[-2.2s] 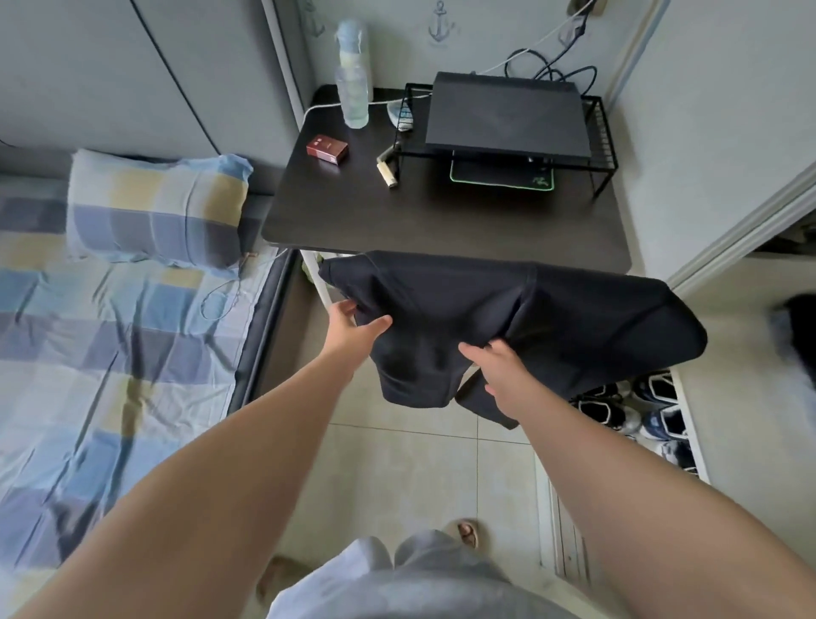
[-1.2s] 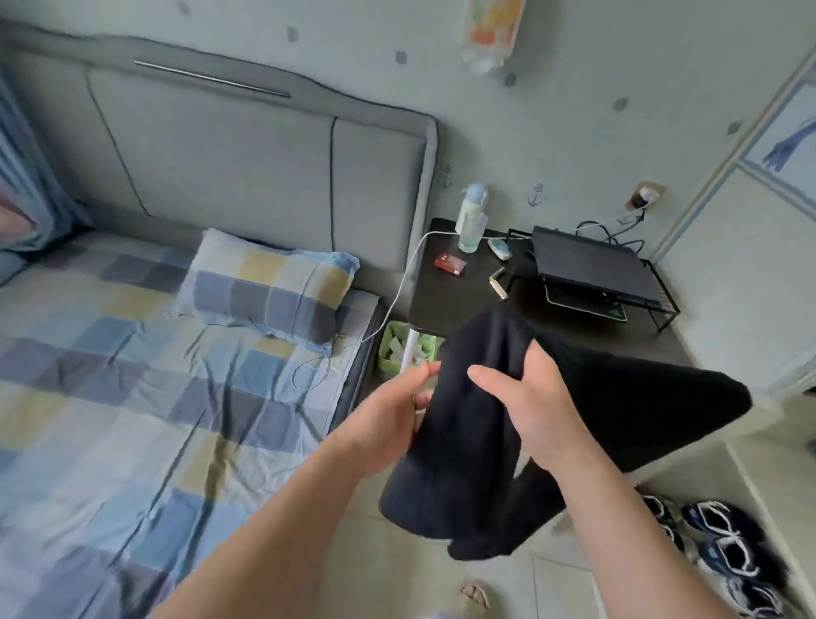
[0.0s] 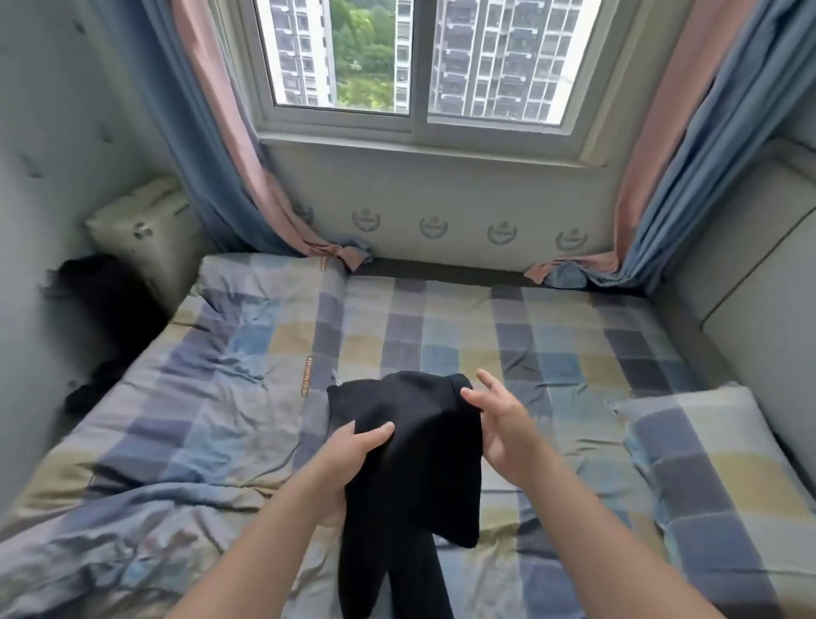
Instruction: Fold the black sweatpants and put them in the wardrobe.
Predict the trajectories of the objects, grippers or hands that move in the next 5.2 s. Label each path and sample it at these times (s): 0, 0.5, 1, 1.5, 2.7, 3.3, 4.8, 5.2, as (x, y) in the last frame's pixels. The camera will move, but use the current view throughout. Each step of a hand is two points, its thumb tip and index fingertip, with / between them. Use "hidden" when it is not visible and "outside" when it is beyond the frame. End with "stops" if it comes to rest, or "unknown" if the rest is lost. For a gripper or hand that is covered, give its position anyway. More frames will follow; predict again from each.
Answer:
black sweatpants: (405, 466) (429, 478) (441, 495) (477, 483) (540, 524) (560, 510) (546, 507) (499, 530)
left hand: (395, 424)/(399, 427) (416, 441)/(438, 457) (428, 455)/(407, 448) (589, 532)/(572, 434) (526, 364)/(530, 365) (547, 493)/(558, 491) (512, 478)/(523, 479) (474, 424)/(486, 438)
right hand: (457, 392)/(470, 367) (446, 516)/(447, 495) (518, 467)/(521, 444) (628, 437)/(630, 399) (563, 449)/(566, 449) (609, 388)/(588, 383) (594, 432)/(575, 428) (539, 545)/(532, 466)

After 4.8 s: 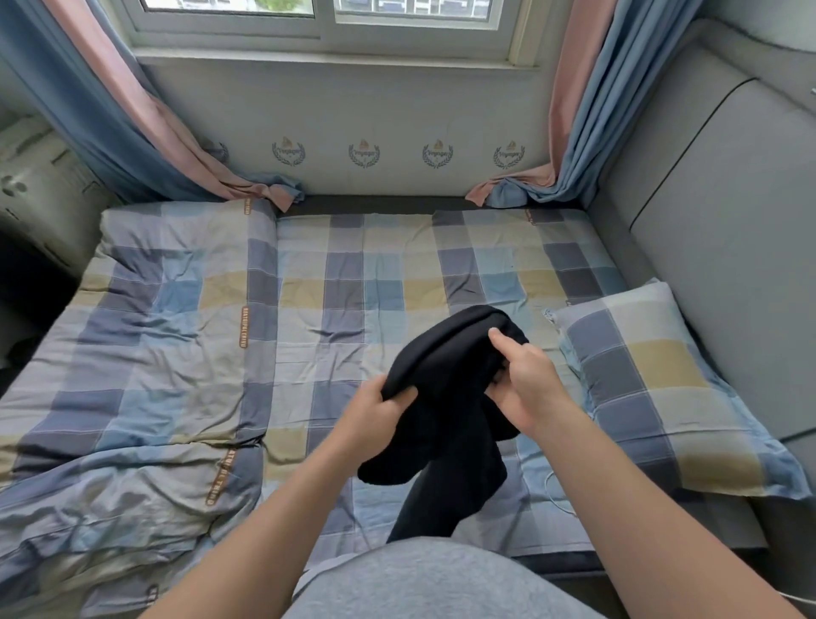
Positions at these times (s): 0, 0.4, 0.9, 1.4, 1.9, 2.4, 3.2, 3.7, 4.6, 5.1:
black sweatpants: (446, 408) (401, 436) (427, 430) (453, 432) (418, 429) (419, 453) (409, 468) (406, 406) outside outside
left hand: (413, 388)/(423, 387) (371, 342)/(387, 354) (349, 340)/(330, 341) (408, 365)/(416, 369) (347, 352)/(370, 343) (288, 452)/(308, 441) (312, 498)/(315, 486) (285, 357)/(278, 370) outside unknown
right hand: (488, 332)/(474, 333) (423, 442)/(429, 373) (445, 377)/(447, 385) (440, 360)/(473, 383) (488, 403)/(485, 408) (541, 422)/(520, 412) (507, 449)/(504, 442) (512, 337)/(527, 346) outside unknown

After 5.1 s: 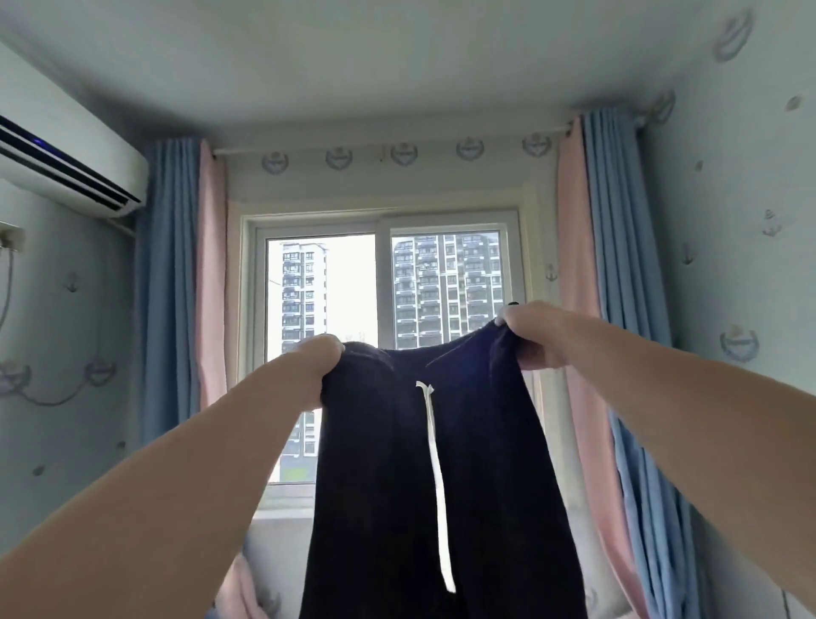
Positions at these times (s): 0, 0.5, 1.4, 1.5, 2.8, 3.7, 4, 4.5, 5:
black sweatpants: (440, 485) (432, 463) (254, 445) (227, 438) outside outside outside outside outside
left hand: (338, 359)/(357, 362) (428, 327)/(424, 315) (194, 316)/(215, 316) (169, 318)/(182, 307) outside outside outside outside unknown
right hand: (499, 326)/(491, 336) (404, 276)/(411, 312) (276, 331)/(292, 330) (258, 324)/(272, 316) outside outside outside outside outside

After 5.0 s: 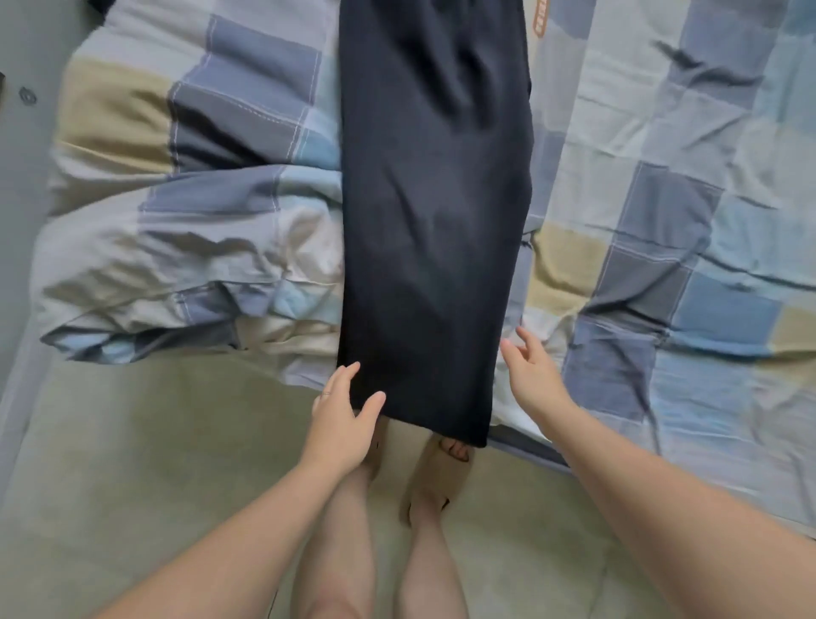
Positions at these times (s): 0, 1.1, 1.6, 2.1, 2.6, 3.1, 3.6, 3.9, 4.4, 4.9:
black sweatpants: (431, 211) (432, 336) (415, 370) (369, 385) outside outside (278, 594) (317, 368) (385, 267) (396, 265)
left hand: (379, 392)/(358, 360) (370, 486)/(356, 466) outside/(300, 587) outside outside outside outside (148, 315)/(154, 327) (342, 146)/(352, 150) (363, 195)/(369, 199)
right hand: (505, 337)/(517, 323) (433, 493)/(435, 489) outside outside outside outside outside (523, 417)/(522, 437) (507, 193)/(505, 204) (485, 225)/(478, 232)

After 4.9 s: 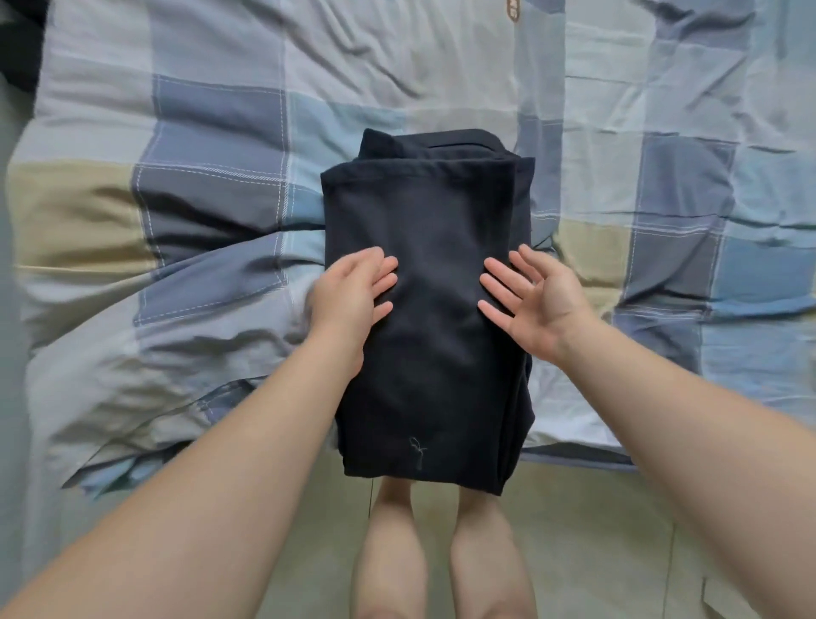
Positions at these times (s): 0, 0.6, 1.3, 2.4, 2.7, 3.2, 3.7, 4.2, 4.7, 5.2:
black sweatpants: (430, 319) (425, 309) (430, 348) (467, 253) (447, 219) (430, 217) (437, 220) (452, 272) (511, 507) outside
left hand: (378, 253)/(383, 254) (358, 454)/(335, 451) (375, 498)/(365, 496) (314, 144)/(344, 166) (408, 153)/(344, 121) (410, 209)/(376, 158) (398, 198)/(321, 155) (398, 252)/(368, 247) (440, 480)/(412, 473) (607, 595)/(532, 517)
right hand: (512, 252)/(501, 255) (498, 458)/(504, 456) (501, 494)/(506, 497) (649, 163)/(596, 173) (508, 144)/(521, 132) (455, 229)/(472, 182) (485, 208)/(510, 190) (506, 272)/(498, 271) (572, 477)/(571, 466) outside

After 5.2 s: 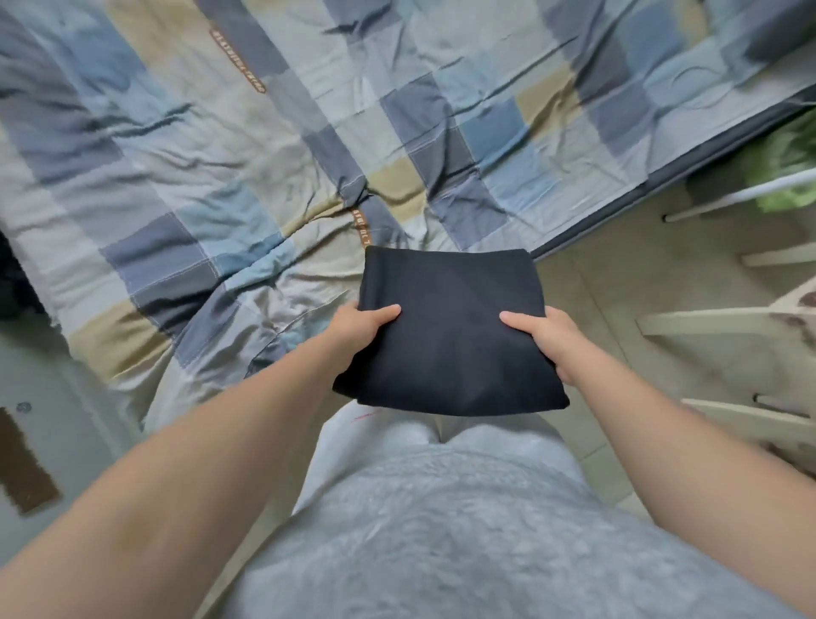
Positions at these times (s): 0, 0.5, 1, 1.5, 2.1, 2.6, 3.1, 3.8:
black sweatpants: (450, 332) (718, 377) outside outside outside outside outside outside
left hand: (401, 305)/(383, 308) (674, 328)/(657, 311) outside outside outside outside outside outside
right hand: (499, 316)/(506, 313) outside outside outside outside outside outside outside

